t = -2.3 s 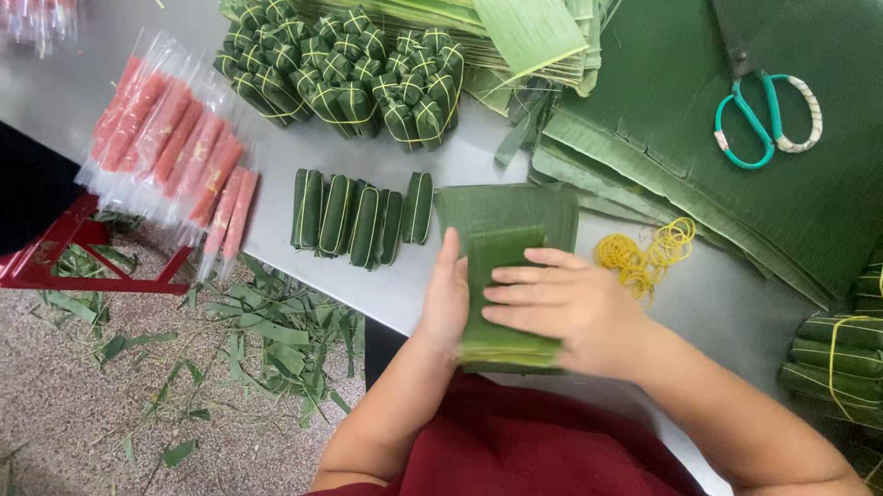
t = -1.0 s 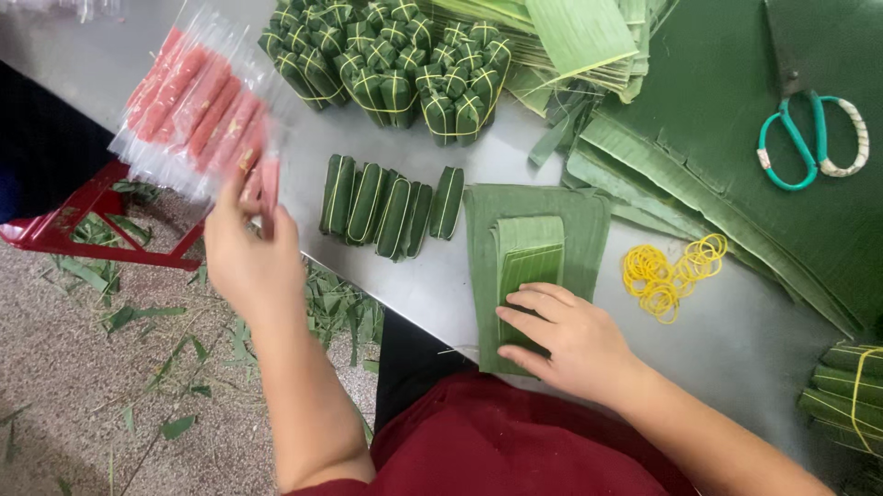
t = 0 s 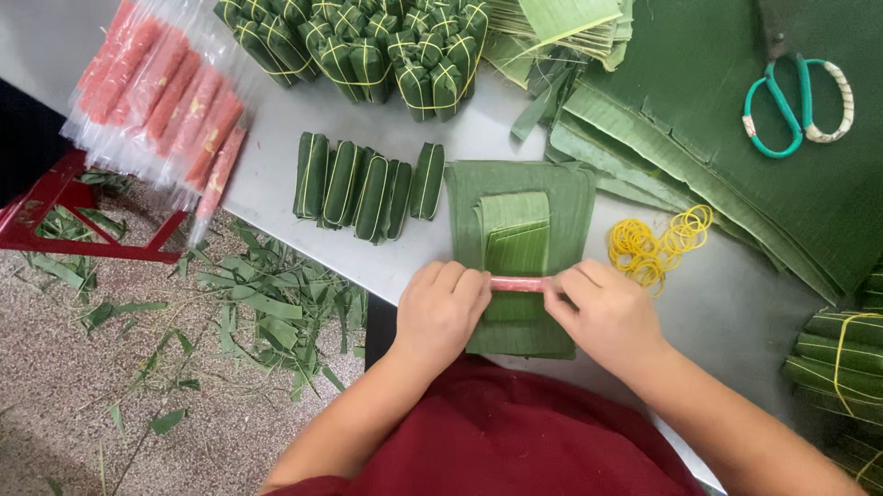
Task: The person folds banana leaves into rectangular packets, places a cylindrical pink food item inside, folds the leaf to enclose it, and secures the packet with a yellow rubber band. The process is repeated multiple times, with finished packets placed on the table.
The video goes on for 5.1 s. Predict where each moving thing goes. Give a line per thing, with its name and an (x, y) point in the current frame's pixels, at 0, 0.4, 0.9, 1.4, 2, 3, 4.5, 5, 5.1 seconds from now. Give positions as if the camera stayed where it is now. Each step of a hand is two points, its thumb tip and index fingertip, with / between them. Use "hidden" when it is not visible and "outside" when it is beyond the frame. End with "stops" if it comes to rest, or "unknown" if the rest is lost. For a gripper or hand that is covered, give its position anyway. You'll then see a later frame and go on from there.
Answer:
folded banana leaf strip: (515, 255) (514, 250) (520, 254) (519, 234) (509, 277) hidden hidden hidden hidden
dark banana leaf wrapper: (521, 241) (521, 241) (521, 241) (521, 241) (521, 241) (542, 263) (553, 269) (555, 250) (552, 237)
left hand: (488, 284)/(477, 288) (506, 314)/(502, 283) (507, 295)/(499, 275) (506, 257)/(502, 239) (499, 353)/(504, 329) (515, 289)/(513, 272) (517, 290)/(518, 270) (516, 269)/(525, 239) (516, 257)/(525, 223)
right hand: (547, 290)/(563, 296) (540, 314)/(536, 283) (533, 295)/(532, 269) (529, 257)/(531, 236) (529, 300)/(518, 275) (525, 302)/(526, 272) (538, 290)/(537, 272) (531, 271)/(537, 240) (537, 266)/(537, 236)

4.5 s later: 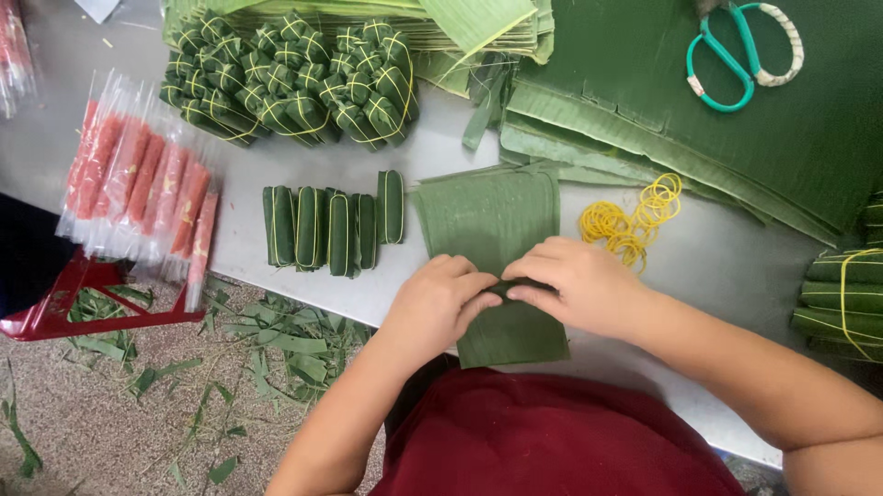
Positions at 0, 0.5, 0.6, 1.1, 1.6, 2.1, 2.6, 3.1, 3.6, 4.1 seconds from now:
dark banana leaf wrapper: (502, 287) (499, 270) (493, 259) (482, 237) (475, 197) (489, 244) (504, 266) (509, 264) (543, 311) (525, 295)
left hand: (495, 304)/(492, 284) (489, 283)/(490, 252) (486, 271)/(486, 237) (466, 255)/(476, 222) (473, 218)/(458, 174) (497, 259)/(498, 223) (511, 279)/(489, 217) (526, 317)/(499, 229) (520, 338)/(541, 279) (525, 365)/(498, 261)
right hand: (516, 299)/(511, 281) (504, 283)/(502, 251) (508, 277)/(500, 248) (506, 256)/(494, 225) (492, 219)/(484, 179) (520, 259)/(504, 204) (517, 328)/(497, 256) (518, 307)/(500, 250) (513, 332)/(503, 323) (520, 295)/(508, 264)

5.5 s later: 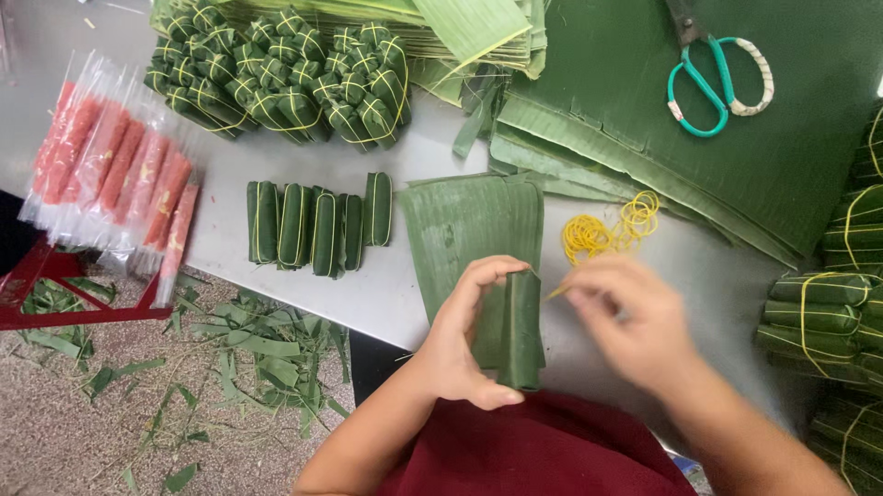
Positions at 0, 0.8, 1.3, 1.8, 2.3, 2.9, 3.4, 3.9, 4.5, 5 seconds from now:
dark banana leaf wrapper: (520, 329) (491, 296) (486, 319) (497, 307) (437, 309) (325, 238) hidden hidden hidden hidden
yellow rubber band: (557, 292) (483, 299) (514, 282) (510, 315) (439, 309) hidden hidden hidden hidden hidden
bunch of banana leaf packets: (317, 226) (317, 226) (317, 226) (317, 226) (317, 226) (323, 232) (381, 256) (473, 279) (490, 293) (417, 387)
left hand: (521, 401)/(513, 269) (498, 345)/(495, 249) (520, 343)/(447, 295) (520, 356)/(473, 251) (442, 367)/(419, 251) (282, 207)/(252, 192) (402, 316)/(313, 207) (495, 369)/(413, 221) (510, 357)/(455, 230) (418, 365)/(384, 308)
right hand: (586, 287)/(586, 279) (504, 349)/(511, 337) (529, 296)/(499, 251) (521, 327)/(498, 289) (456, 247)/(446, 250) (346, 236)/(367, 185) (403, 331)/(401, 199) (507, 364)/(484, 201) (502, 359)/(489, 234) (456, 407)/(389, 319)

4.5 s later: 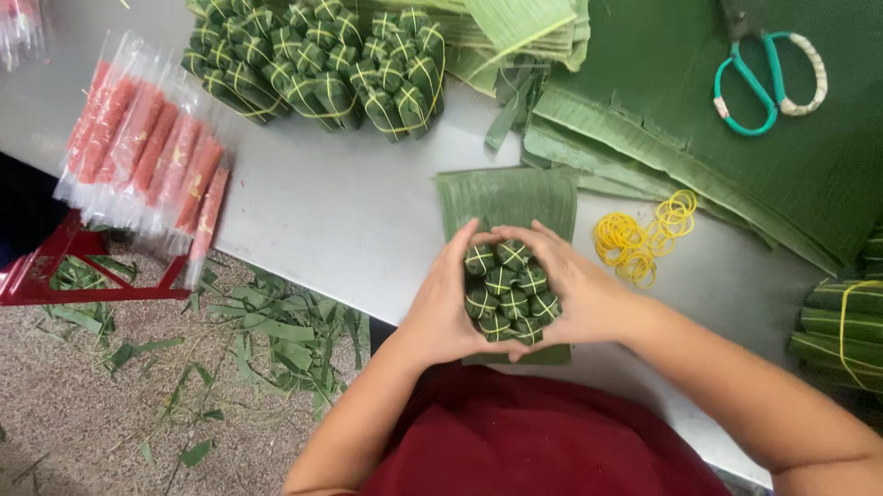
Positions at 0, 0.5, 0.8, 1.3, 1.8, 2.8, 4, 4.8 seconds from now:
bunch of banana leaf packets: (508, 291) (429, 383) (358, 369) (369, 354) (372, 351) (383, 337) (364, 354) (350, 214)
yellow rubber band: hidden hidden hidden (673, 211) (684, 209) (391, 371) (390, 385) (356, 249)
left hand: (525, 356)/(476, 226) (432, 359)/(399, 301) (412, 383)/(338, 345) (421, 367)/(330, 338) (424, 366)/(334, 333) (429, 360)/(334, 323) (422, 363)/(324, 355) (380, 239)/(289, 198)
right hand: (517, 358)/(510, 231) (469, 404)/(406, 312) (422, 385)/(322, 312) (671, 225)/(682, 212) (678, 215)/(685, 212) (442, 371)/(438, 378) (411, 328)/(393, 326) (537, 71)/(544, 56)

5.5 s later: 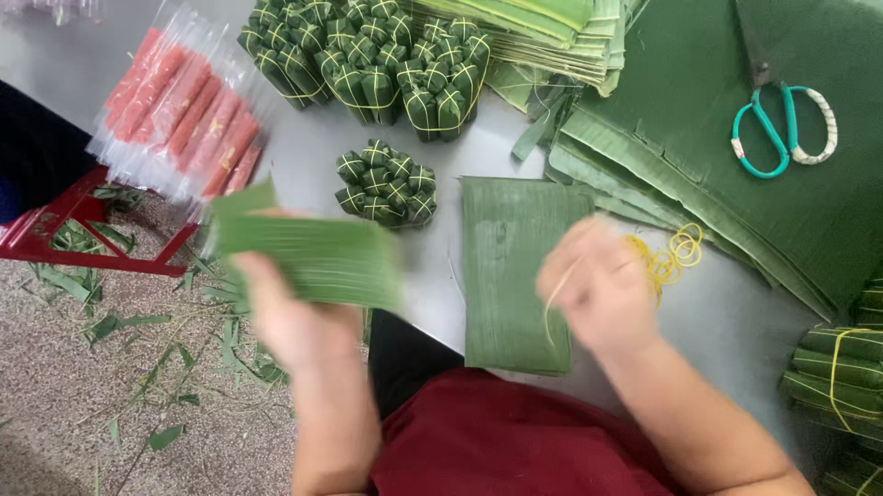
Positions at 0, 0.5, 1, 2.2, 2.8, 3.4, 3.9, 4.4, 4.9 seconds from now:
long light green banana leaf strip: (310, 258) (348, 255) (371, 250) (309, 245) (515, 334) (520, 324) (522, 268) (515, 276) (522, 283)
wide bright green banana leaf: hidden hidden hidden (736, 53) (643, 118) stops
pink meat stick in plastic: (230, 154) (230, 154) (230, 154) (230, 154) (230, 154) (230, 154) (241, 144) (492, 317) (524, 316)
left hand: (233, 252)/(272, 207) (412, 299)/(412, 232) (389, 284)/(428, 223) (356, 286)/(371, 216) (448, 268)/(521, 283) (503, 329)/(502, 313) (254, 157)/(237, 147) (479, 323)/(489, 296) (497, 313)/(480, 326)
right hand: (586, 232)/(580, 251) (444, 51)/(435, 28) (535, 12)/(529, 10) (682, 124)/(697, 76) (524, 404)/(494, 345) (548, 323)/(534, 304) (524, 329)/(494, 302) (542, 320)/(519, 293) (556, 319)/(566, 324)

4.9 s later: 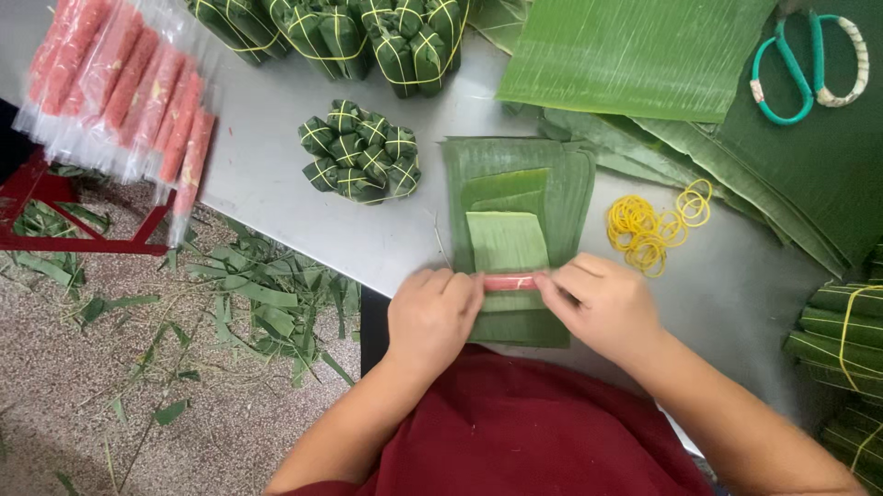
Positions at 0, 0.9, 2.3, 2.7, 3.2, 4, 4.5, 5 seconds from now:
long light green banana leaf strip: (506, 245) (507, 241) (505, 248) (519, 229) (520, 212) hidden hidden hidden
dark banana leaf wrapper: (517, 241) (517, 241) (531, 268) (526, 266) (522, 235) (509, 231) (496, 280) (485, 286)
left hand: (481, 279)/(463, 294) (502, 282)/(499, 257) (499, 306)/(516, 282) (513, 261)/(506, 248) (498, 242)/(496, 221) (509, 244)/(491, 203) (523, 296)/(513, 263) (512, 282)/(500, 258)
right hand: (544, 282)/(555, 286) (532, 280)/(533, 250) (544, 328)/(533, 267) (532, 288)/(524, 254) (521, 255)/(515, 226) (536, 238)/(544, 163) (553, 268)/(542, 230) (712, 189)/(689, 193)

